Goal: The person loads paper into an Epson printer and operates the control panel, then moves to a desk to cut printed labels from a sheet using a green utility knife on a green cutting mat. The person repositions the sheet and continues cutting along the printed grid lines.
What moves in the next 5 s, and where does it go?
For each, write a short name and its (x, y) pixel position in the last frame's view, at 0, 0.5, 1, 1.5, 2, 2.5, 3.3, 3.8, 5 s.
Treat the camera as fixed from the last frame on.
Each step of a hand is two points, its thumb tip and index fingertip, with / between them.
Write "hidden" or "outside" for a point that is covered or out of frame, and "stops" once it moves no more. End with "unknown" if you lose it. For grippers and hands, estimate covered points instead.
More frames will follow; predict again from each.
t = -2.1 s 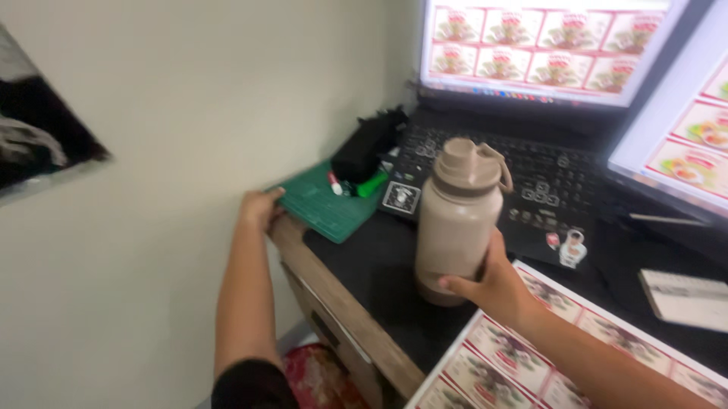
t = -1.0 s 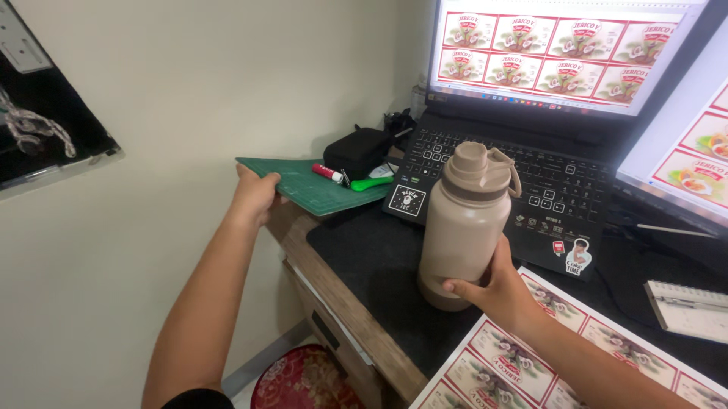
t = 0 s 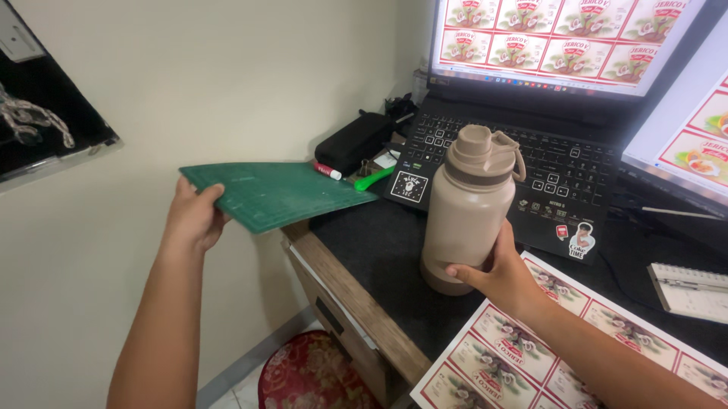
beige water bottle: (469, 212) (469, 212) (466, 213) (467, 213) (471, 215) (416, 177) (382, 181) (382, 181) (378, 187)
green cutting mat: (276, 192) (252, 236) (281, 222) (305, 188) (312, 182) (308, 187) (295, 196) (275, 194) (486, 119)
red and white glue stick: (326, 170) (326, 170) hidden hidden hidden hidden hidden hidden (334, 197)
left hand: (219, 186)/(203, 166) (185, 253)/(168, 226) (208, 263)/(192, 236) (253, 227)/(238, 208) (258, 215)/(251, 195) (252, 220)/(256, 203) (252, 229)/(251, 210) (296, 229)/(291, 209) (391, 220)/(334, 168)
right hand: (448, 270)/(479, 212) (449, 270)/(478, 216) (446, 271)/(487, 209) (444, 262)/(492, 204) (446, 263)/(491, 206) (394, 226)/(442, 171) (310, 227)/(316, 221) (316, 218)/(311, 202) (541, 172)/(537, 143)

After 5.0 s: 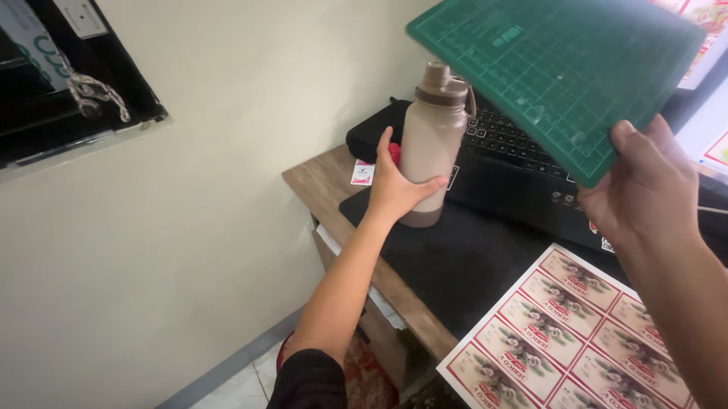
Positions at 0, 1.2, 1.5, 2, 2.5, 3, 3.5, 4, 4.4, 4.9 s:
beige water bottle: (431, 148) (322, 98) stops
green cutting mat: (563, 68) (611, 250) (598, 255) (598, 266) (553, 280) (472, 270) (461, 270) (424, 275) (391, 270) (484, 314)
green utility knife: (409, 147) (409, 147) (409, 147) (409, 147) (433, 129) (374, 182) (356, 286) (333, 291) (297, 317) (388, 326)
printed label sheet: (580, 347) (580, 347) (580, 347) (580, 347) (580, 347) (580, 347) (580, 347) (666, 391) outside outside
red and white glue stick: (394, 153) (301, 121) (353, 137) (357, 145) (361, 152) stops
left hand: (443, 182)/(385, 129) (342, 120)/(297, 110) (354, 146)/(346, 128) (372, 151)/(372, 144) (411, 146)/(410, 142) (365, 216)/(363, 217) (369, 289)/(370, 286) (332, 282)/(348, 273) (301, 290)/(319, 274) (396, 319)/(404, 301)
right hand: (625, 126)/(622, 94) (672, 316)/(669, 286) (661, 323)/(659, 291) (659, 335)/(657, 299) (634, 349)/(634, 306) (537, 323)/(531, 294) (523, 332)/(498, 304) outside/(516, 391) outside/(574, 395) outside/(686, 400)

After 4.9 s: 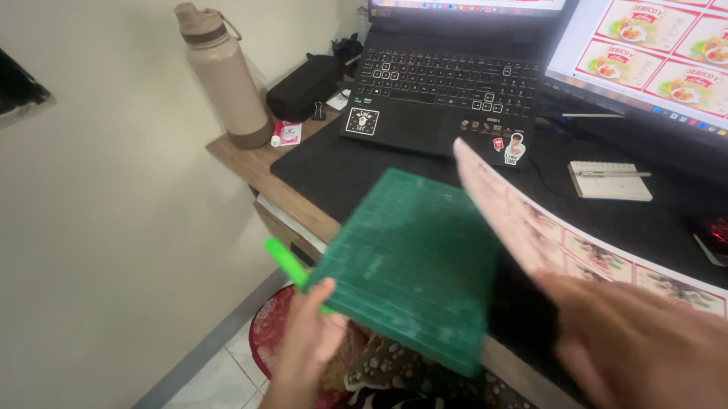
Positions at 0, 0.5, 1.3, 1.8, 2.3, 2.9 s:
green cutting mat: (412, 264) (498, 186) stops
green utility knife: (292, 268) (357, 254) (422, 190) (422, 182) (434, 180) (492, 209)
printed label sheet: (580, 250) (551, 284) (544, 305) (544, 307) (567, 289) (561, 304)
left hand: (329, 283)/(336, 267) (361, 259)/(386, 265) (424, 229)/(404, 216) (427, 220)/(415, 214) (435, 214)/(424, 209) (470, 229)/(473, 208)
right hand: (569, 334)/(551, 282) (468, 369)/(451, 327) (696, 325)/(716, 306) (702, 331)/outside unknown

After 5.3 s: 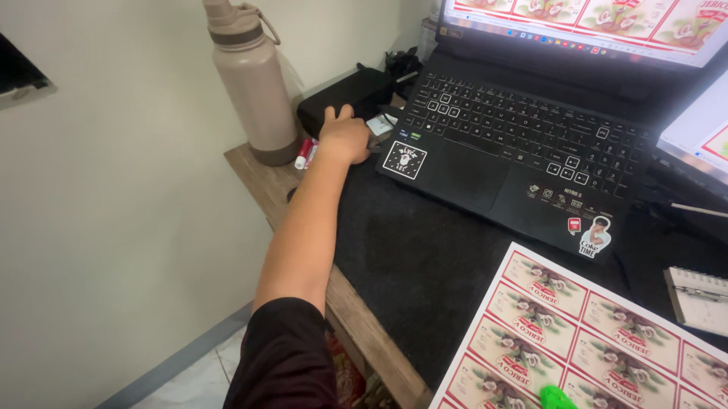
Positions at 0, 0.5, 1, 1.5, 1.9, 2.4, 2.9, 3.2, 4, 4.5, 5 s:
clear plastic triangle ruler: (375, 147) (366, 115) (338, 68) (554, 349) (529, 331) (527, 338) (556, 356) stops
left hand: (363, 152)/(359, 139) (356, 140)/(347, 129) (354, 93)/(340, 91) (532, 360)/(532, 337) (521, 368)/(538, 323) (526, 393)/(556, 326) (620, 405)/(670, 326) (653, 385)/(694, 313) (638, 370)/(676, 303) (641, 370)/(679, 303) (646, 369)/(681, 302)

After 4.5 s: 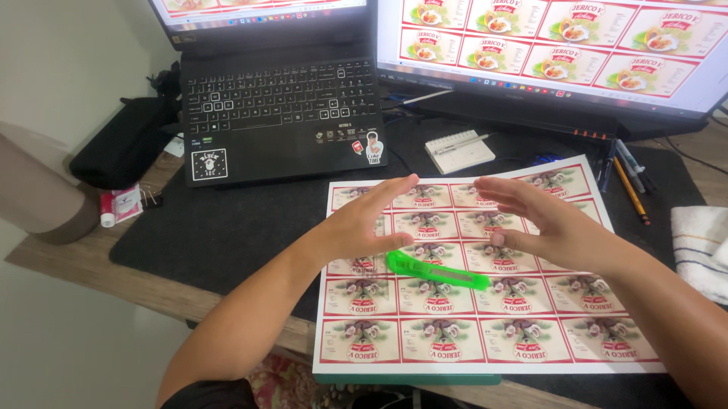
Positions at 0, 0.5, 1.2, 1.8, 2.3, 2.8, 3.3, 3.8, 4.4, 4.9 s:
green utility knife: (437, 272) (437, 272) (437, 272) (437, 272) (437, 272) (442, 265) (594, 205) (553, 187) (470, 252) (476, 219)
left hand: (411, 242)/(413, 178) (411, 240)/(413, 177) (409, 239)/(411, 175) (393, 283)/(413, 215) (375, 298)/(406, 221) (375, 298)/(406, 221) (375, 297)/(404, 220) (375, 297)/(404, 219) (439, 252)/(451, 217) (438, 219)/(447, 192)
right hand: (492, 238)/(479, 184) (492, 239)/(479, 185) (492, 246)/(477, 190) (573, 278)/(559, 182) (496, 319)/(471, 272) (486, 301)/(467, 270) (610, 164)/(590, 160) (568, 174)/(542, 160) (469, 252)/(452, 244) (494, 229)/(487, 243)

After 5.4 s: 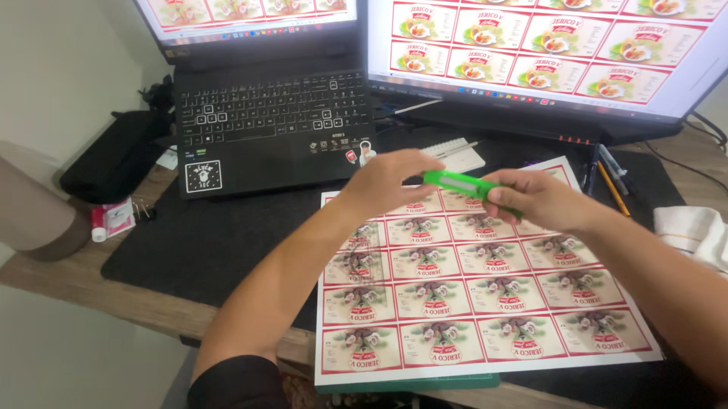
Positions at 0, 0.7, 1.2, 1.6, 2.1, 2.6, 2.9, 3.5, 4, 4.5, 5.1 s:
green utility knife: (472, 189) (491, 179) (579, 212) (611, 195) (644, 186) (494, 286) (505, 262) (465, 310) (461, 304) stops
printed label sheet: (464, 275) (464, 275) (464, 275) (469, 276) (485, 259) (483, 268) (483, 265) (476, 267) stops
clear plastic triangle ruler: (364, 261) (364, 261) (363, 259) (362, 259) (384, 263) (383, 285) (381, 282) (385, 293) (389, 297) (392, 310) (393, 320)
left hand: (434, 189)/(443, 165) (433, 204)/(440, 148) (371, 277)/(371, 214) (371, 281)/(372, 219) (394, 299)/(389, 231) (392, 334)/(397, 251) (394, 318)/(401, 243) (398, 324)/(399, 254) (399, 329)/(404, 278) (397, 353)/(410, 295) (403, 369)/(409, 286)
right hand: (489, 193)/(480, 202) (512, 194)/(508, 206) (567, 234)/(599, 243) (591, 235)/(615, 239) (608, 216)/(634, 226) (507, 310)/(498, 260) (529, 292)/(482, 233) (462, 346)/(446, 307) (456, 339)/(441, 299) (456, 345)/(443, 306) (449, 346)/(443, 307)

